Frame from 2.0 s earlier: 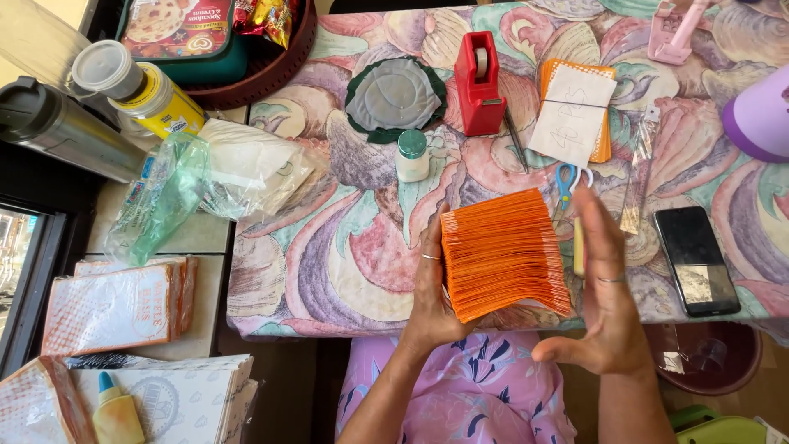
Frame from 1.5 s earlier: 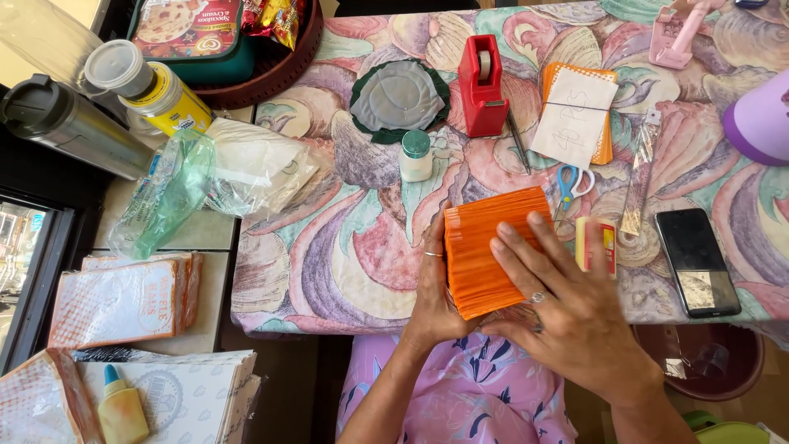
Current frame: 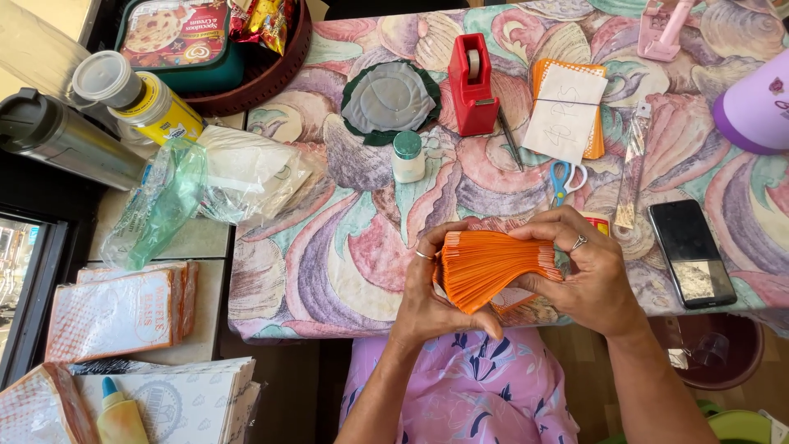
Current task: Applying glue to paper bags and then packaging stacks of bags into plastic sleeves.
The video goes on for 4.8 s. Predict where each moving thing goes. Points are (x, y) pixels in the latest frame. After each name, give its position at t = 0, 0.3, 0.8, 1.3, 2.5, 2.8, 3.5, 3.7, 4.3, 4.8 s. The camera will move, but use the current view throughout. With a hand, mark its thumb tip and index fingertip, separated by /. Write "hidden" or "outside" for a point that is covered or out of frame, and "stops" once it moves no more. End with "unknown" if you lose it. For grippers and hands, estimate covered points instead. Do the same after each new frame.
stack of orange and white Waffle Haus paper bags: (496, 263) (501, 265) (504, 255) (501, 240) (514, 246) (513, 245) (522, 235) stops
left hand: (504, 340)/(465, 225) (497, 294)/(468, 252) (509, 302)/(473, 226) (496, 255)/(470, 231) (512, 283)/(495, 258) (508, 281)/(493, 256) (502, 271)/(523, 253) (503, 270)/(519, 258) (507, 261)/(515, 256) (450, 240)/(434, 204)
right hand: (504, 277)/(513, 232) (507, 279)/(517, 244) (509, 263)/(522, 234) (555, 295)/(607, 229) (516, 267)/(511, 263) (518, 267)/(513, 261) (518, 251)/(515, 254) (521, 252)/(519, 255) (519, 244)/(518, 248) (616, 263)/(609, 251)

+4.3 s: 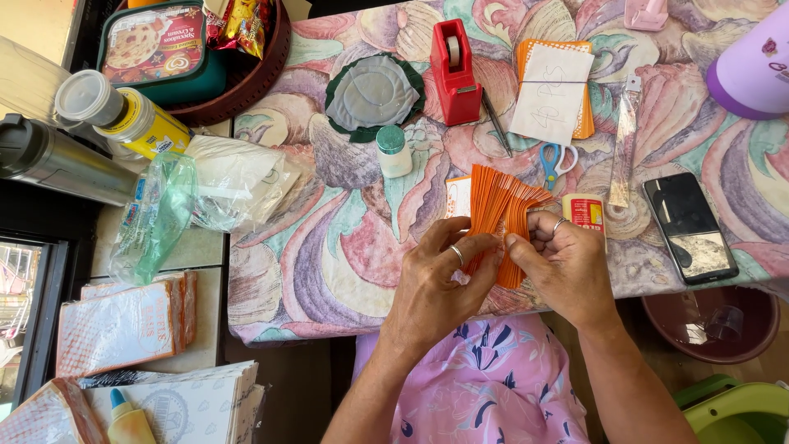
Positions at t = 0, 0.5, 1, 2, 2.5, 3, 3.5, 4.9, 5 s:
stack of orange and white Waffle Haus paper bags: (502, 222) (502, 225) (486, 243) (478, 225) (491, 211) (483, 209) (472, 194) (469, 205) (470, 204)
left hand: (491, 251)/(497, 245) (434, 234)/(414, 199) (461, 227)/(466, 192) (477, 258)/(444, 173) (474, 257)/(436, 166) (472, 252)/(428, 176) (462, 243)/(418, 168) (453, 250)/(424, 159) (455, 242)/(423, 166)
right hand: (506, 233)/(505, 236) (605, 245)/(599, 233) (520, 268)/(507, 253) (500, 248)/(489, 224) (490, 258)/(559, 157) (485, 254)/(501, 192) (476, 256)/(478, 221) (479, 263)/(464, 266) (494, 254)/(468, 253)

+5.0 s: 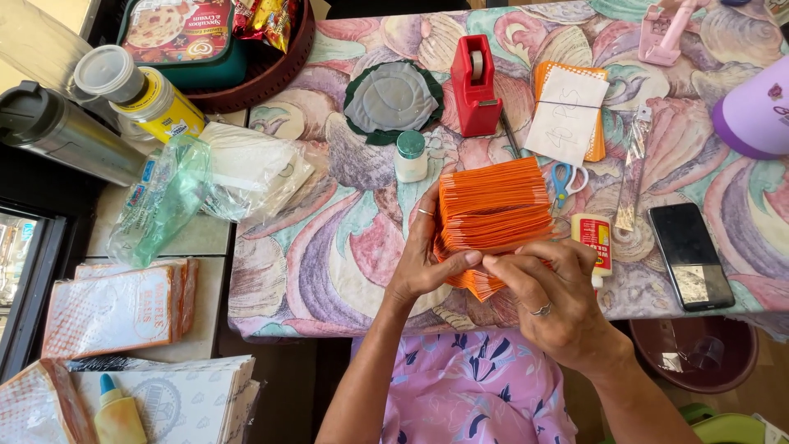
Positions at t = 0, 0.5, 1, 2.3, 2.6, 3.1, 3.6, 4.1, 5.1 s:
stack of orange and white Waffle Haus paper bags: (494, 216) (493, 203) (492, 211) (490, 201) (487, 202) (495, 202) (483, 214) (485, 265) (493, 244)
left hand: (476, 252)/(448, 174) (473, 222)/(463, 185) (424, 264)/(459, 182) (485, 243)/(429, 165) (484, 238)/(438, 169) (486, 245)/(451, 175) (476, 234)/(455, 196) (467, 261)/(463, 230) (474, 247)/(472, 239)
right hand: (514, 266)/(492, 263) (594, 408)/(572, 386) (526, 257)/(517, 245) (513, 295)/(573, 146) (454, 309)/(451, 192) (493, 294)/(500, 196) (497, 251)/(509, 197) (504, 238)/(519, 219) (513, 215)/(514, 218)

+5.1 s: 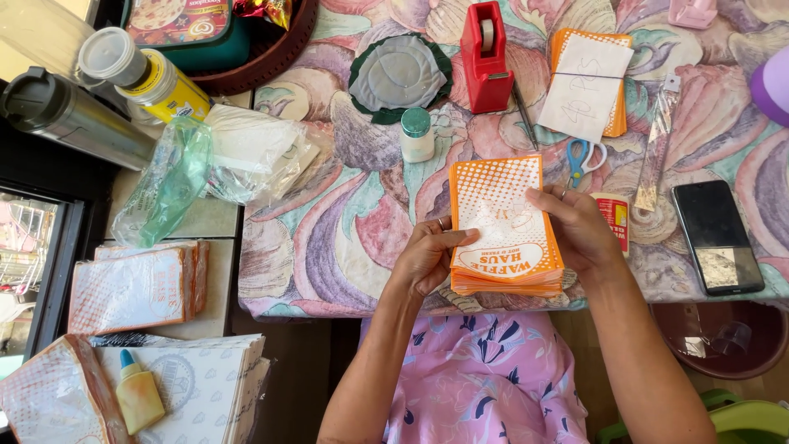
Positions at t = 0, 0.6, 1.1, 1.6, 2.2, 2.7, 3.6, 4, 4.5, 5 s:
stack of orange and white Waffle Haus paper bags: (503, 224) (522, 230) (525, 226) (519, 233) (496, 203) (521, 222) (530, 242) (530, 237) (524, 239) (563, 219)
left hand: (482, 227)/(481, 220) (492, 215)/(487, 226) (495, 213)/(493, 226) (496, 239)/(489, 221) (467, 221)/(453, 233) (511, 268)/(485, 250) (533, 281)/(518, 244) (532, 287)/(508, 240) (516, 267)/(496, 231) (400, 235)/(403, 215)
right hand: (525, 194)/(525, 196) (529, 223)/(522, 212) (529, 216)/(522, 207) (540, 229)/(546, 188) (536, 246)/(535, 230) (538, 231)/(532, 219) (538, 265)/(542, 250) (542, 267)/(546, 233) (535, 254)/(545, 245) (725, 246)/(732, 164)

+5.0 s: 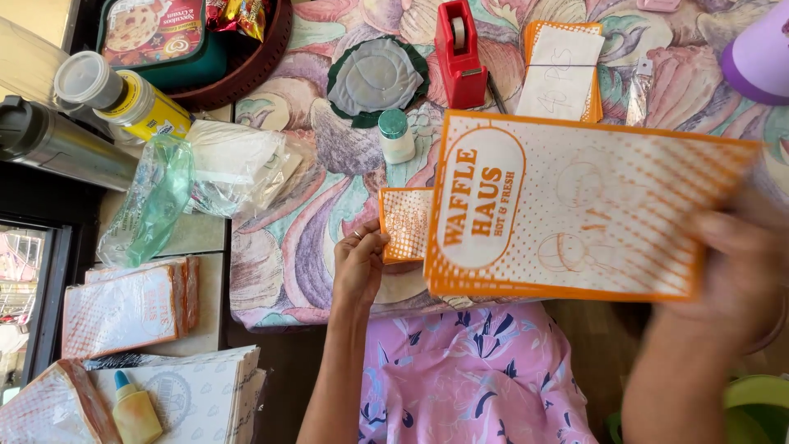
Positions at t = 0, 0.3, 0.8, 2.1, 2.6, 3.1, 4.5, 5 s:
stack of orange and white Waffle Haus paper bags: (542, 210) (444, 221) (455, 227) (453, 227) (461, 226) (460, 233) (441, 227) (449, 252)
left hand: (386, 237)/(388, 217) (380, 237)/(390, 226) (411, 241)/(391, 217) (439, 255)/(384, 183) (437, 255)/(388, 187) (436, 258)/(396, 194) (420, 265)/(398, 198) (402, 250)/(390, 244)
right hand: (698, 224)/(699, 144) (498, 219)/(492, 209) (490, 236)/(533, 171) (443, 307)/(435, 208) (411, 315)/(392, 206) (625, 211)/(570, 136) (478, 249)/(477, 212) (468, 236)/(467, 217)

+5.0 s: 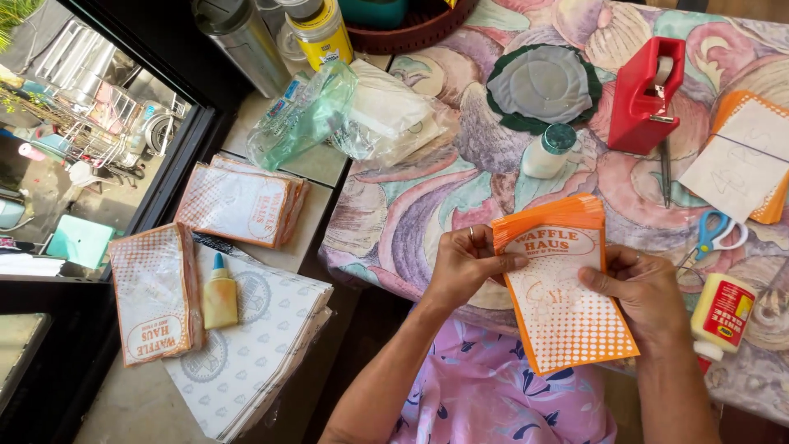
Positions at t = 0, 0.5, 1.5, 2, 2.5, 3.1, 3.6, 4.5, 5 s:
stack of orange and white Waffle Haus paper bags: (562, 284) (574, 277) (574, 277) (574, 277) (575, 278) (579, 277) (459, 199) (581, 276) (622, 293)
clear plastic sleeve: (393, 126) (394, 123) (394, 122) (394, 121) (394, 124) (398, 132) (386, 136) (506, 226) (553, 243)
left hand: (524, 262)/(511, 251) (403, 165)/(402, 147) (417, 151)/(397, 135) (386, 139)/(403, 137) (391, 153)/(405, 155) (443, 183)/(431, 144) (439, 206)/(426, 138) (414, 163)/(421, 140) (568, 222)/(547, 213)
right hand: (582, 276)/(587, 256) (593, 268)/(598, 256) (592, 270)/(596, 256) (592, 271)/(598, 259) (593, 272)/(598, 261) (600, 274)/(605, 256) (469, 187)/(455, 167) (598, 263)/(572, 236) (650, 292)/(627, 262)

